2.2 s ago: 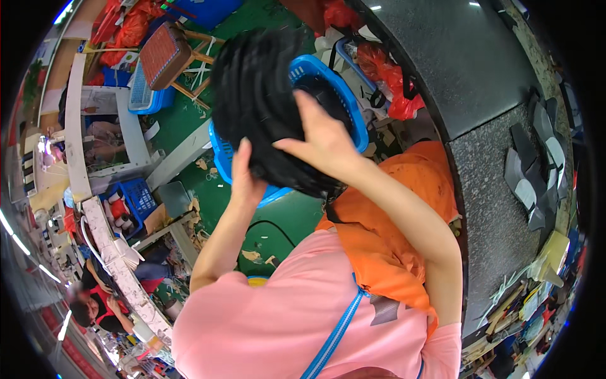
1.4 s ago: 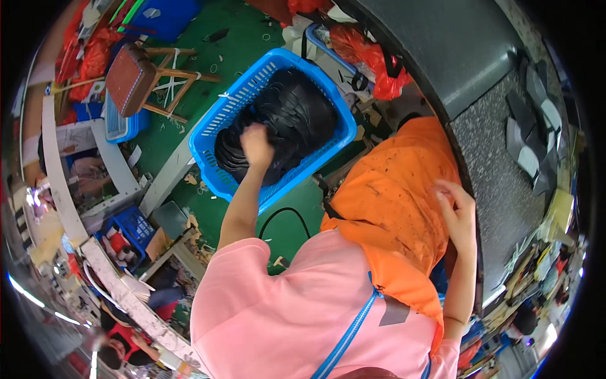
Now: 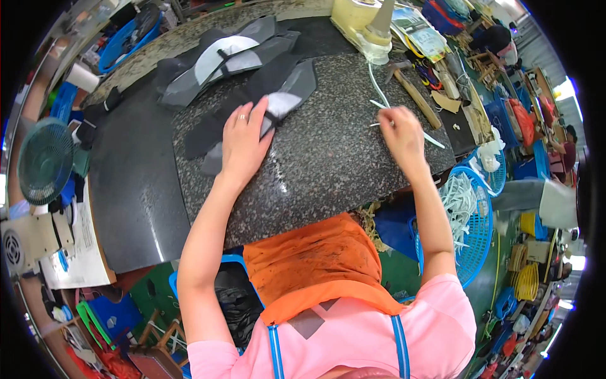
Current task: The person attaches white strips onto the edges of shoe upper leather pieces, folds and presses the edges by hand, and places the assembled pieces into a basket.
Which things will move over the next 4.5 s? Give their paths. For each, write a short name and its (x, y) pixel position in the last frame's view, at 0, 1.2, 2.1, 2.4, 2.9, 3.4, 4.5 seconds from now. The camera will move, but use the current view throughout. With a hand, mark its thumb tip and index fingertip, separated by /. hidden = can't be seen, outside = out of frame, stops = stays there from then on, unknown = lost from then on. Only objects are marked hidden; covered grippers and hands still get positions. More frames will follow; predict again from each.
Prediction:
black leather shoe upper: (254, 112) (276, 195) (280, 199) (285, 201) (291, 200) (280, 203) (287, 225)
white strip: (381, 106) (279, 211) (276, 208) (289, 207) (291, 207) (276, 212) (349, 184)
left hand: (269, 138)/(265, 103) (234, 215)/(234, 210) (286, 239)/(283, 215) (300, 239)/(301, 210) (296, 232)/(298, 216) (270, 243)/(269, 229) (237, 256)/(244, 233)
right hand: (379, 118)/(381, 117) (313, 219)/(318, 212) (313, 200)/(324, 197) (344, 196)/(351, 196) (349, 187)/(368, 178) (278, 197)/(274, 162) (300, 251)/(296, 240)

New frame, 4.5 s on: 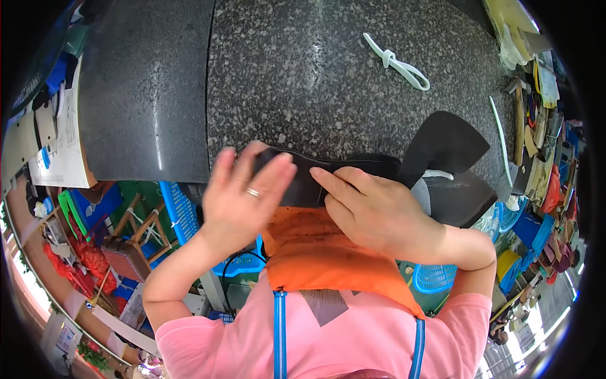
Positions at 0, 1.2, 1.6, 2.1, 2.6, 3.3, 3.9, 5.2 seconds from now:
black leather shoe upper: (341, 178) (364, 168) (367, 153) (373, 171) (370, 168) (357, 176) (175, 81) (173, 86)
white strip: (398, 63) (398, 63) (398, 63) (398, 63) (398, 63) (398, 63) (394, 58) (400, 153)
left hand: (259, 189)/(280, 166) (370, 199)/(382, 183) (386, 187)/(398, 171) (355, 185)/(358, 173) (359, 189)/(359, 183) (261, 182)/(273, 153) (169, 58)/(157, 32) (391, 175)/(393, 150)
right hand: (344, 217)/(345, 202) (426, 162)/(434, 145) (446, 155)/(456, 144) (401, 194)/(419, 161) (385, 202)/(382, 193) (378, 207)/(385, 203) (406, 77)/(412, 60) (395, 148)/(405, 133)

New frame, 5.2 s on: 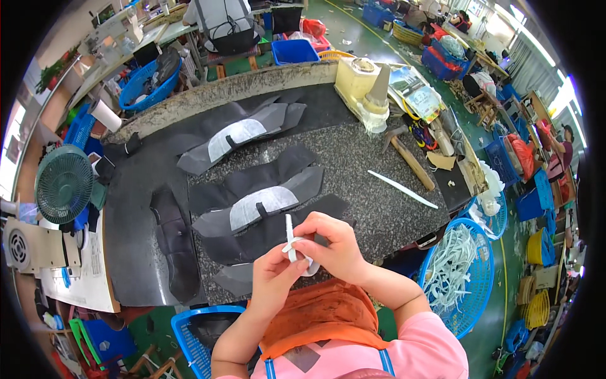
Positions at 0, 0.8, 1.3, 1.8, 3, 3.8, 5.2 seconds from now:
white strip: (294, 246) (299, 271) (312, 268) (293, 280) (271, 255) (275, 252) (266, 257)
left hand: (303, 263)/(300, 249) (301, 274)/(303, 263) (311, 274)/(314, 267) (305, 295)/(288, 265) (260, 290)/(258, 265) (301, 281)/(300, 265) (275, 289)/(271, 276)
right hand: (292, 245)/(293, 235) (305, 264)/(293, 254) (316, 240)/(312, 243) (306, 286)/(298, 271) (298, 248)/(309, 247) (311, 250)/(312, 245) (284, 244)/(284, 230)

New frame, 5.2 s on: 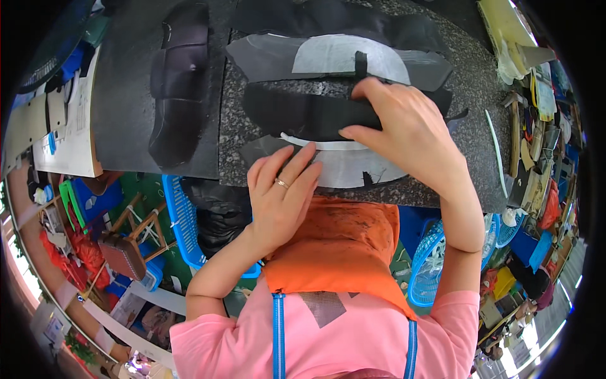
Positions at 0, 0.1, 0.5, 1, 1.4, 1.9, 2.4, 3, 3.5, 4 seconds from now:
black leather shoe upper: (329, 137) (325, 143) (348, 160) (365, 159) (366, 158) (355, 152) (363, 139) (363, 156) (363, 162) (353, 112)
white strip: (331, 145) (326, 148) (429, 149) (424, 147) (417, 129) hidden hidden hidden hidden hidden
left hand: (315, 184)/(319, 167) (304, 182)/(309, 168) (271, 167)/(270, 129) (310, 195)/(310, 147) (359, 185)/(366, 151) (363, 182)/(376, 165) (373, 170)/(387, 156) (352, 170)/(354, 160) (349, 176)/(350, 169) (323, 195)/(293, 125)
right hand: (358, 134)/(367, 116) (355, 158)/(349, 139) (345, 198)/(332, 178) (341, 197)/(336, 183) (418, 176)/(410, 145) (416, 142)/(423, 132) (437, 138)/(449, 122) (380, 179)/(388, 152) (377, 194)/(373, 182) (380, 187)/(389, 174)

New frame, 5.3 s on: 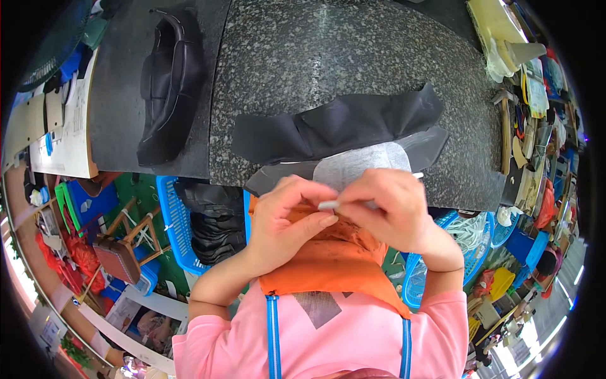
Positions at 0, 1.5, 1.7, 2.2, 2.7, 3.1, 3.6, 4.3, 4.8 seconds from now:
black leather shoe upper: (346, 142) (350, 140) (345, 144) (342, 176) (352, 177) (368, 169) (355, 174) (358, 155) (366, 169)
white strip: (331, 205) (348, 152) (349, 153) (386, 160) (425, 168) (414, 165) hidden hidden hidden
left hand: (328, 218)/(326, 194) (364, 197)/(371, 160) (355, 188)/(359, 175) (301, 196)/(306, 182) (268, 197)/(288, 166) (342, 194)/(349, 158) (365, 196)/(382, 178) (375, 184)/(387, 172) (360, 174)/(359, 163)
right hand: (342, 203)/(350, 193) (411, 135)/(432, 133) (402, 122)/(420, 98) (349, 206)/(332, 188) (344, 210)/(331, 191) (387, 227)/(375, 196) (409, 196)/(417, 173) (422, 173)/(432, 149) (373, 199)/(386, 175)

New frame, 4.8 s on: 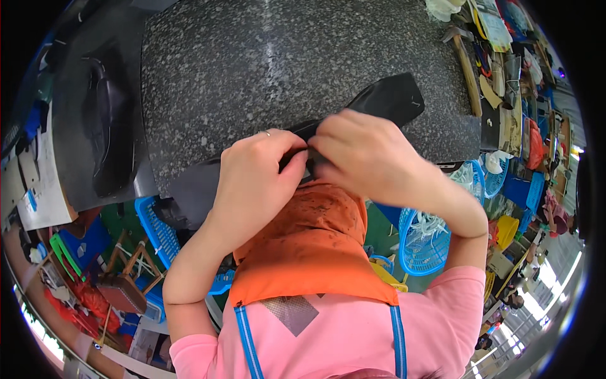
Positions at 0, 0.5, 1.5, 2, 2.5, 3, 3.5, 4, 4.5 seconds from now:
black leather shoe upper: (303, 147) (305, 148) (305, 152) (305, 149) (304, 149) (208, 83) (151, 103) stops
black leather shoe upper: hidden hidden hidden hidden hidden outside outside outside (305, 94)
few white strips: hidden hidden hidden hidden hidden hidden hidden (434, 186) (470, 223)
left hand: (300, 153)/(298, 143) (302, 156)/(298, 156) (286, 191)/(300, 161) (284, 185)/(297, 163) (299, 177)/(303, 163) (218, 159)/(161, 85) outside (235, 28)/outside (269, 125)/(289, 82)
right hand: (324, 176)/(331, 147) (333, 174)/(326, 163) (357, 166)/(350, 131) (325, 174)/(320, 162) (318, 173)/(316, 157) (317, 160)/(306, 153) (435, 184)/(440, 186) (427, 183)/(434, 182) (466, 217)/(466, 217)

